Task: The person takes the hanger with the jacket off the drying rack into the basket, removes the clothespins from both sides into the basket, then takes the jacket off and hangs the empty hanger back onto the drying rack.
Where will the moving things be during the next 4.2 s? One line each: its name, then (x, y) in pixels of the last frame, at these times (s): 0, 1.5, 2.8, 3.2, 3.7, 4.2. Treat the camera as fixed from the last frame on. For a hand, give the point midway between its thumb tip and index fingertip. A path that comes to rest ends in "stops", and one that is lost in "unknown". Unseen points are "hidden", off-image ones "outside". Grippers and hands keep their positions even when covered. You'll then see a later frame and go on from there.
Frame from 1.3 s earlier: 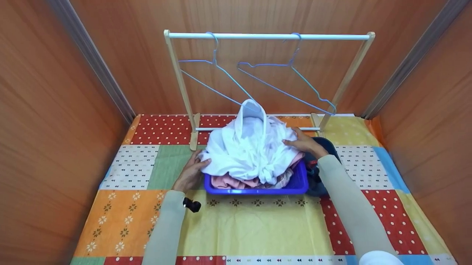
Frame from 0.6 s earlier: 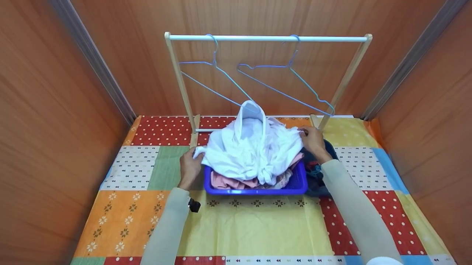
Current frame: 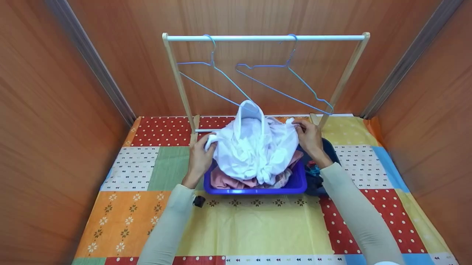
left hand: (212, 139) (237, 155) unknown
right hand: (292, 124) (268, 134) (256, 172) (253, 177) (255, 175) (268, 155)

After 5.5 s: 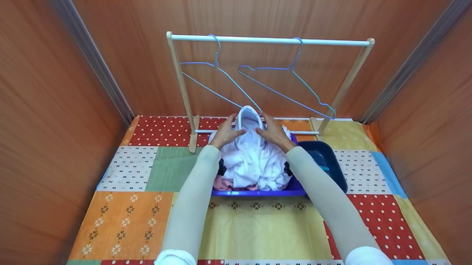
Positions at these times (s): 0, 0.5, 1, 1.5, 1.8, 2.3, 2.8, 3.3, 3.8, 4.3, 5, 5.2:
left hand: (237, 122) (233, 128) (237, 142) (237, 160) (236, 169) (236, 180) (237, 180) (240, 180) (238, 162) (229, 137) (225, 129) (226, 128)
right hand: (254, 121) (262, 126) (272, 138) (275, 154) (275, 165) (271, 176) (265, 180) (263, 183) (268, 165) (276, 138) (268, 128) (265, 128)

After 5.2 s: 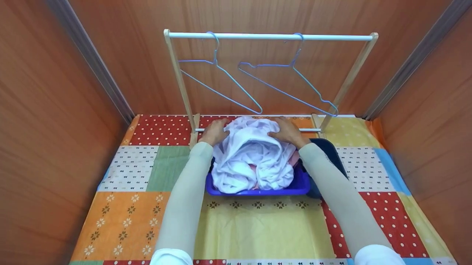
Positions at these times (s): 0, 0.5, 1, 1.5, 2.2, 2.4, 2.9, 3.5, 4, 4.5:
left hand: (226, 126) (228, 131) (225, 129) (230, 119) (233, 122) (233, 125) (236, 152) (245, 182) (244, 173) (242, 178)
right hand: (266, 126) (264, 128) (265, 129) (268, 120) (277, 121) (279, 124) (277, 150) (270, 173) (271, 170) (269, 174)

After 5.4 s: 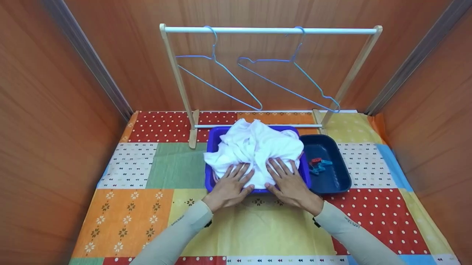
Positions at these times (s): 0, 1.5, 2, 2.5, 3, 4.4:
left hand: (250, 177) (249, 192) (247, 195) (247, 188) (229, 159) (242, 139)
right hand: (263, 175) (255, 193) (256, 198) (256, 189) (271, 166) (251, 134)

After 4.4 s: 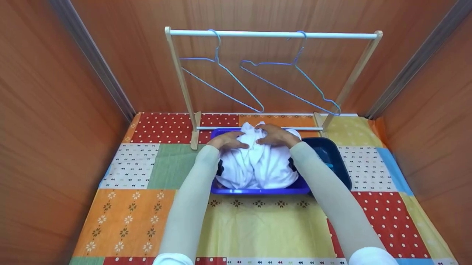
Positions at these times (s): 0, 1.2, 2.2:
left hand: (243, 140) (246, 161) (247, 169)
right hand: (252, 136) (264, 152) (257, 161)

